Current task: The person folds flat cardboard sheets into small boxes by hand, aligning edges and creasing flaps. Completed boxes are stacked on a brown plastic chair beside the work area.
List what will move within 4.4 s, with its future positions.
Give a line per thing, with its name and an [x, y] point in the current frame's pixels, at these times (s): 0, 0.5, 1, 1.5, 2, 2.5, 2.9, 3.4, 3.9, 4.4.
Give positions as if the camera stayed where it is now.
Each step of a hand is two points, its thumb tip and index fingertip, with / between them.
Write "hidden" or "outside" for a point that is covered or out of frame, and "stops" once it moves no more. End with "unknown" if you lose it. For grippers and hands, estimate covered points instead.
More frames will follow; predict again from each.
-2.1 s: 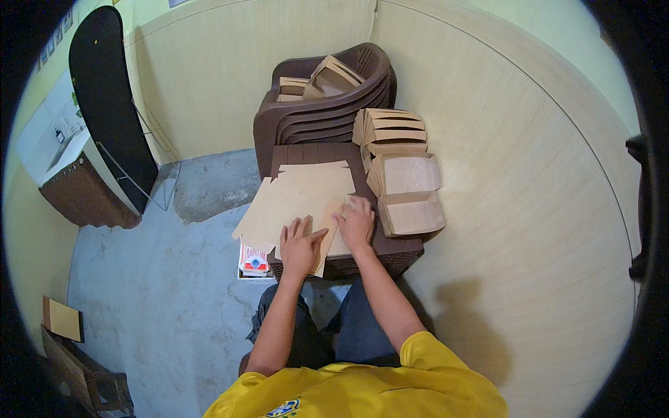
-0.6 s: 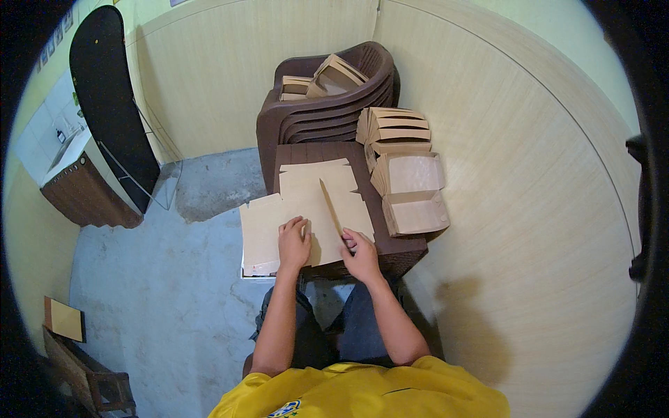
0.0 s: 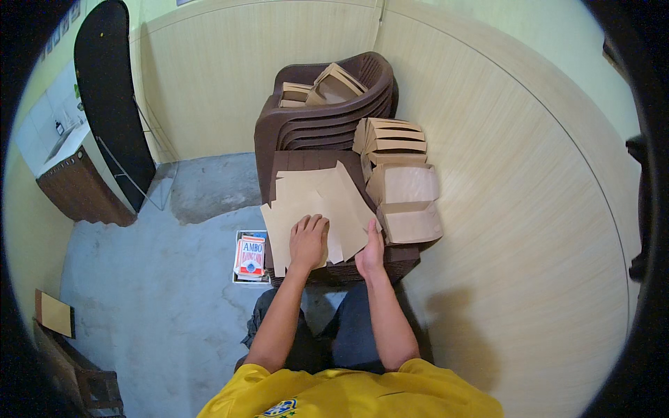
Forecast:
flat brown cardboard box blank: [311, 214] [303, 225] [304, 224] [302, 226] [303, 221] [328, 215] [315, 221] [293, 226] [297, 229] [299, 228]
left hand: [324, 232]/[326, 220] [266, 215]/[267, 209] unknown
right hand: [373, 219]/[361, 213] [302, 265]/[312, 236] [312, 277]/[335, 245] [305, 228]/[326, 200] [335, 249]/[335, 233] [361, 227]/[359, 220] [344, 235]/[340, 228] [302, 265]/[313, 228] [306, 282]/[331, 243] [306, 214]/[324, 199]

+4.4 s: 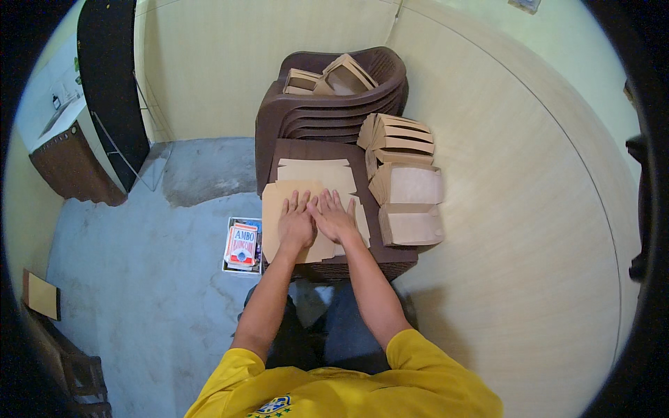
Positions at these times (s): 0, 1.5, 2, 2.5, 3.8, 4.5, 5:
flat brown cardboard box blank: [297, 220] [287, 219] [289, 219] [284, 218] stops
left hand: [313, 215]/[315, 196] [327, 246]/[318, 235] [335, 225]/[334, 207] [334, 224]/[336, 203] [332, 219]/[332, 201] [328, 217]/[326, 196] [320, 222]/[326, 214]
right hand: [306, 207]/[324, 192] [328, 216]/[328, 207] [345, 226]/[354, 204] [349, 214]/[360, 201] [316, 258]/[344, 232] [318, 264]/[342, 233] [345, 258]/[340, 243]

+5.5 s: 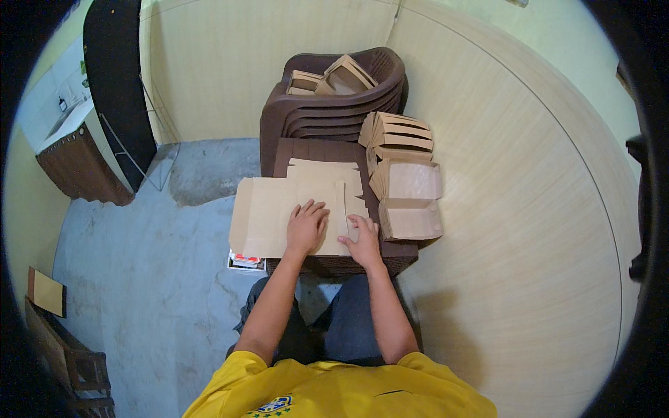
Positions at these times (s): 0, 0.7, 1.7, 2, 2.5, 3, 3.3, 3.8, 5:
flat brown cardboard box blank: [284, 216] [287, 217] [286, 209] [290, 203] [295, 202] [295, 202] [295, 202] [302, 206] [301, 205]
left hand: [328, 220]/[326, 212] [345, 232]/[326, 212] [326, 233]/[326, 217] [329, 234]/[326, 220] [333, 229]/[327, 217] [334, 231]/[329, 217] [333, 229]/[328, 215] [335, 242]/[324, 214] [329, 237]/[325, 214]
right hand: [339, 238]/[349, 224] [346, 239]/[356, 226] [347, 227]/[358, 220] [345, 230]/[355, 223] [338, 245]/[344, 222] [337, 256]/[352, 229] [340, 257]/[354, 240] [338, 224]/[349, 225] [320, 258]/[344, 227]

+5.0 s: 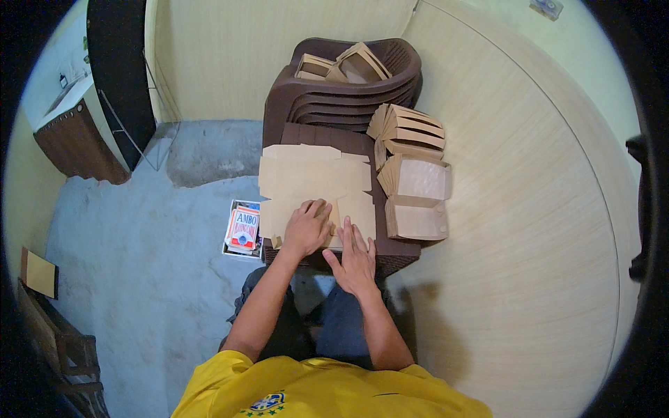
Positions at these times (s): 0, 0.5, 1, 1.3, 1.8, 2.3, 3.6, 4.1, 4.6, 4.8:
left hand: [332, 229]/[328, 206] [330, 227]/[329, 207] [339, 230]/[326, 204] [342, 232]/[328, 199] [343, 233]/[327, 199] [341, 233]/[326, 199] [338, 224]/[325, 197] [328, 219]/[325, 194] stops
right hand: [322, 252]/[349, 221] [324, 210]/[350, 192] [354, 200]/[362, 195] [352, 198]/[359, 195] [345, 201]/[353, 209] [342, 202]/[354, 199] [342, 195]/[357, 197] [323, 216]/[339, 200] [318, 209]/[338, 190] [318, 216]/[334, 197]

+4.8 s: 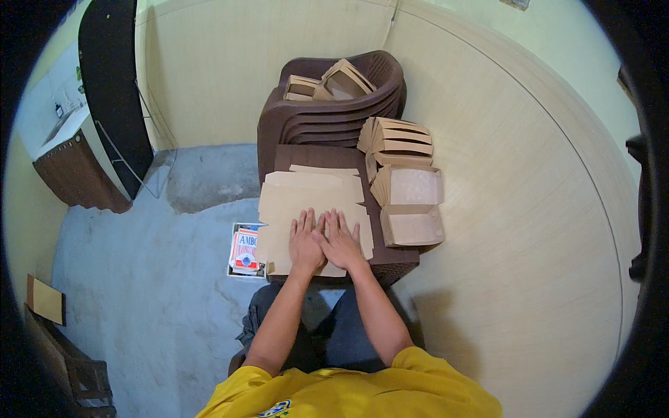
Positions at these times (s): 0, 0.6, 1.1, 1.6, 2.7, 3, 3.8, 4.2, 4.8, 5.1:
flat brown cardboard box blank: [300, 219] [304, 227] [303, 226] [299, 227] [298, 253] [311, 259] [311, 262] [310, 262] [287, 207] [293, 212]
left hand: [324, 233]/[321, 214] [338, 231]/[324, 212] [335, 233]/[320, 209] [327, 230]/[316, 205] [329, 234]/[319, 218] [333, 229]/[333, 212] [331, 229]/[329, 209] [331, 230]/[329, 212] [325, 242]/[328, 240] [332, 237]/[328, 229]
right hand: [316, 232]/[330, 212] [341, 201]/[354, 209] [334, 199]/[347, 206] [323, 228]/[334, 210] [342, 217]/[355, 209] [342, 214]/[354, 207] [337, 217]/[345, 209] [338, 211]/[349, 210] [361, 196]/[354, 205] [345, 212]/[353, 206]

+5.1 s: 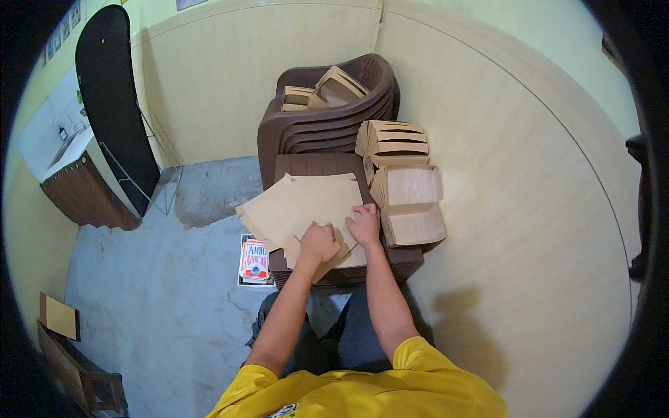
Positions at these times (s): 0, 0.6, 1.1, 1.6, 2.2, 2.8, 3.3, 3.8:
flat brown cardboard box blank: [296, 219] [308, 209] stops
left hand: [336, 241]/[331, 234] [329, 237]/[330, 227] [333, 237]/[331, 229] [334, 241]/[332, 229] [333, 239]/[333, 231] [332, 242]/[332, 229] [331, 240]/[332, 228] [332, 241]/[326, 217]
right hand: [347, 217]/[355, 210] [338, 242]/[345, 232] [337, 268]/[359, 233] [345, 244]/[360, 223] [343, 252]/[347, 234] [332, 253]/[349, 224] [341, 242]/[355, 221] [337, 215]/[347, 212]

